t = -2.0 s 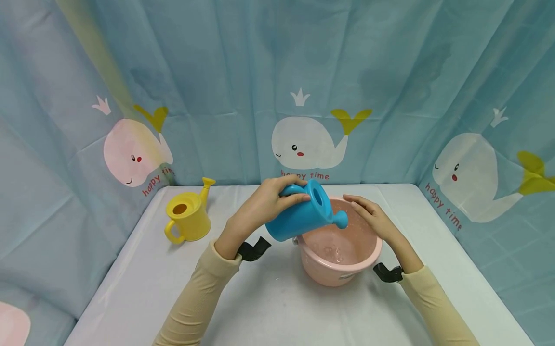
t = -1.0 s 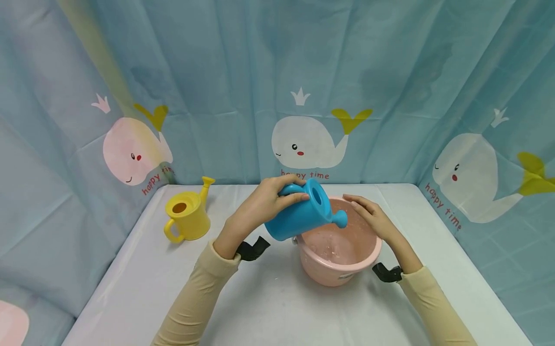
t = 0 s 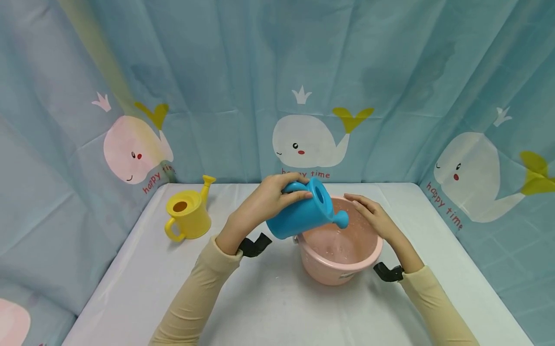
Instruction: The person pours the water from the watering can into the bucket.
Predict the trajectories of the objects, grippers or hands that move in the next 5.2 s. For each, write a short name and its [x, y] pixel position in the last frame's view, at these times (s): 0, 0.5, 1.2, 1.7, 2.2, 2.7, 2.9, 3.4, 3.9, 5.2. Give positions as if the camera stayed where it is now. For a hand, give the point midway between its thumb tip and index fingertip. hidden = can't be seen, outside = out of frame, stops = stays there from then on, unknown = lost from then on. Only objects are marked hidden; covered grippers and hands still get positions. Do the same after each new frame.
blue watering can: [301, 209] [303, 209] [305, 209] [305, 210] [301, 207] [297, 204] [295, 204] [293, 200] [292, 199] [277, 196]
left hand: [306, 191] [312, 192] [319, 195] [320, 196] [318, 197] [314, 196] [312, 194] [310, 192] [308, 192] [290, 186]

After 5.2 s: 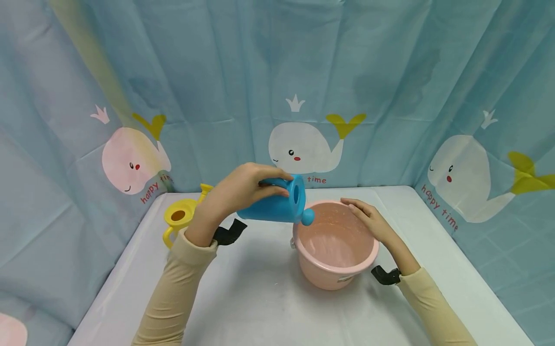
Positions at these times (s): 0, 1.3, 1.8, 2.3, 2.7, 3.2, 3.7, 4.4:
blue watering can: [271, 200] [253, 212] [249, 220] [244, 227] [244, 229] [241, 231] [231, 233] [222, 232]
left hand: [284, 190] [246, 197] [230, 205] [219, 216] [217, 222] [213, 226] [205, 233] [196, 236]

